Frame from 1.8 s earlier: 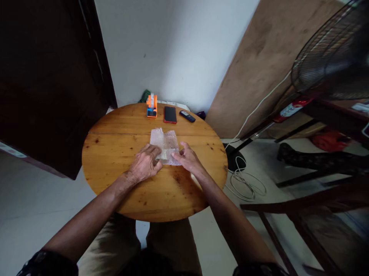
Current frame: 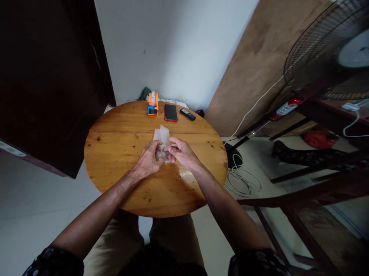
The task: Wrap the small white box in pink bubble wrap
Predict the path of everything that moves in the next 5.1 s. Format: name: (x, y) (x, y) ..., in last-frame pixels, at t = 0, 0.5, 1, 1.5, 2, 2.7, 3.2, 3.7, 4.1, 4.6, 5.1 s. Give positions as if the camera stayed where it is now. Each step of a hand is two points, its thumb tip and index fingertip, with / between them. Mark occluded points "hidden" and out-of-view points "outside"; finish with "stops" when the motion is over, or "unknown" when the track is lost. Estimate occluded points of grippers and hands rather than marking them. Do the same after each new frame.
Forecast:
left hand: (160, 158)/(164, 144) (164, 154)/(163, 153) (162, 158)/(165, 151) (163, 158)/(166, 154) (164, 158)/(168, 153) (164, 158)/(167, 153) (162, 158)/(167, 151) (163, 157)/(166, 153) (163, 158)/(166, 153) (161, 157)/(166, 151) (159, 155)/(157, 151)
right hand: (167, 149)/(165, 137) (169, 151)/(161, 142) (168, 149)/(159, 137) (165, 145)/(152, 135) (170, 139)/(165, 132) (159, 144)/(162, 141) (163, 145)/(162, 144) (169, 140)/(167, 140) (160, 140)/(160, 137) (160, 141)/(159, 137) (165, 148)/(163, 147)

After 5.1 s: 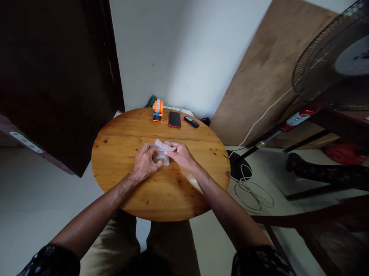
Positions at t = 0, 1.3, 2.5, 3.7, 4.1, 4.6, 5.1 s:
pink bubble wrap sheet: (163, 152) (161, 157) (161, 156) (159, 156) stops
left hand: (160, 159)/(158, 155) (160, 152)/(161, 153) (162, 156)/(159, 143) (161, 153)/(158, 143) (161, 152)/(159, 148) stops
right hand: (166, 152)/(164, 151) (163, 154)/(160, 153) (164, 155)/(164, 155) (161, 145)/(160, 149) (163, 151)/(160, 153) (164, 156)/(157, 156) (162, 158)/(159, 160)

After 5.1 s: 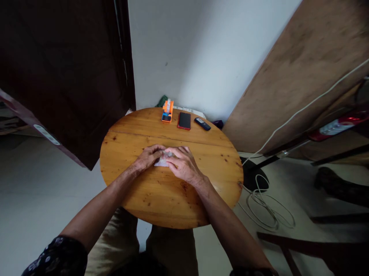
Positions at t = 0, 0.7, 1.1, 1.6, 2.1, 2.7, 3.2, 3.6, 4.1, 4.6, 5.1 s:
pink bubble wrap sheet: (163, 159) (164, 159) (166, 157) (166, 158) (166, 158) (166, 157) (167, 157) (170, 156) (170, 158) (169, 160) (172, 155)
small white box: hidden (165, 159) (167, 158) (166, 158) (166, 158) (166, 158) (168, 158) (169, 162) (170, 164) (171, 166) (172, 169)
left hand: (165, 153)/(165, 152) (167, 155)/(166, 147) (168, 156)/(166, 145) (168, 156)/(166, 144) (156, 149)/(156, 143) (163, 155)/(163, 146) (170, 157)/(166, 145) (172, 163)/(165, 139) (168, 152)/(169, 149) (166, 150)/(168, 142) (159, 145)/(162, 140)
right hand: (168, 160)/(164, 162) (170, 163)/(168, 144) (172, 162)/(167, 145) (172, 162)/(167, 145) (176, 156)/(174, 153) (171, 157)/(168, 156) (173, 146)/(171, 149) (174, 133)/(174, 133) (179, 126)/(177, 127) (164, 150)/(170, 144) (185, 144)/(185, 146)

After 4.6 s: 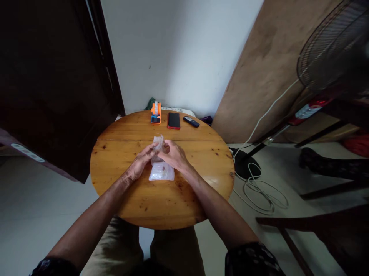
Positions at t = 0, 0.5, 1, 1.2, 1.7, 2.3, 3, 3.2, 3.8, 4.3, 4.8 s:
pink bubble wrap sheet: (161, 161) (164, 156) (164, 155) (163, 155) (160, 150) (157, 154) (159, 155) (155, 159) (157, 162) stops
small white box: (164, 167) (165, 169) (163, 167) (161, 167) (159, 163) (158, 162) (158, 162) (158, 162) (158, 162) (160, 160) (193, 149)
left hand: (156, 152)/(159, 144) (149, 148)/(151, 142) (159, 158)/(154, 153) (158, 159)/(154, 160) (142, 148)/(137, 153) (145, 149)/(143, 145) (148, 161)/(150, 149) (155, 182)/(155, 180) (159, 182)/(155, 155) (162, 183)/(154, 154) (166, 186)/(161, 159)
right hand: (155, 152)/(160, 145) (175, 143)/(175, 145) (174, 142)/(174, 145) (174, 142)/(174, 146) (179, 140)/(180, 143) (175, 143)/(175, 138) (171, 147)/(171, 157) (172, 156)/(171, 157) (172, 162)/(170, 156) (164, 167)/(163, 157) (194, 153)/(197, 149)

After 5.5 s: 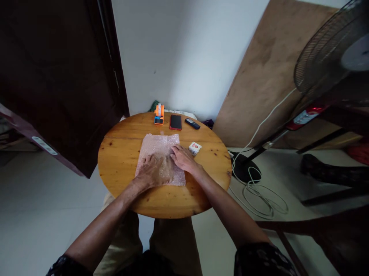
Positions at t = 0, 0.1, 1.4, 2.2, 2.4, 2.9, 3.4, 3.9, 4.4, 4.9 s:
small white box: (195, 148) (195, 148) (182, 142) (169, 158) (169, 158) (163, 158) stops
left hand: (168, 180)/(163, 160) (168, 179)/(163, 159) (172, 183)/(169, 162) (154, 164)/(156, 161) (153, 164)/(156, 160) (152, 166)/(156, 155) (152, 166)/(156, 155) (152, 165)/(156, 154) (147, 183)/(153, 179) (151, 173)/(155, 173)
right hand: (172, 155)/(170, 150) (172, 153)/(172, 148) (178, 145)/(178, 138) (168, 163)/(167, 151) (171, 164)/(168, 151) (166, 165)/(163, 150) stops

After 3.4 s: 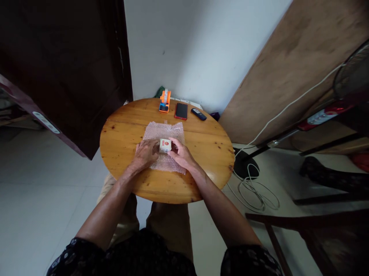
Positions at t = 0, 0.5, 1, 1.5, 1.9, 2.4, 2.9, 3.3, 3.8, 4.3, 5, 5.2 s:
pink bubble wrap sheet: (163, 147) (163, 147) (164, 147) (165, 145) (165, 141) (167, 138) (168, 140) (167, 140) (166, 140) (165, 138) stops
left hand: (155, 153)/(159, 142) (154, 152)/(160, 141) (149, 168)/(155, 166) (154, 159)/(157, 159) (157, 154)/(159, 155) (163, 142)/(161, 143) (168, 143)/(162, 143) (166, 145)/(162, 144) (166, 145)/(162, 142) (163, 144)/(163, 142) (146, 144)/(144, 140) (146, 146)/(142, 143)
right hand: (169, 152)/(166, 138) (168, 152)/(166, 138) (167, 152)/(166, 138) (168, 152)/(166, 138) (174, 144)/(172, 135) (173, 146)/(172, 141) (173, 143)/(175, 145) (173, 143)/(175, 146) (174, 141)/(177, 143) (167, 151)/(163, 149) (162, 152)/(159, 149) (163, 150)/(159, 149)

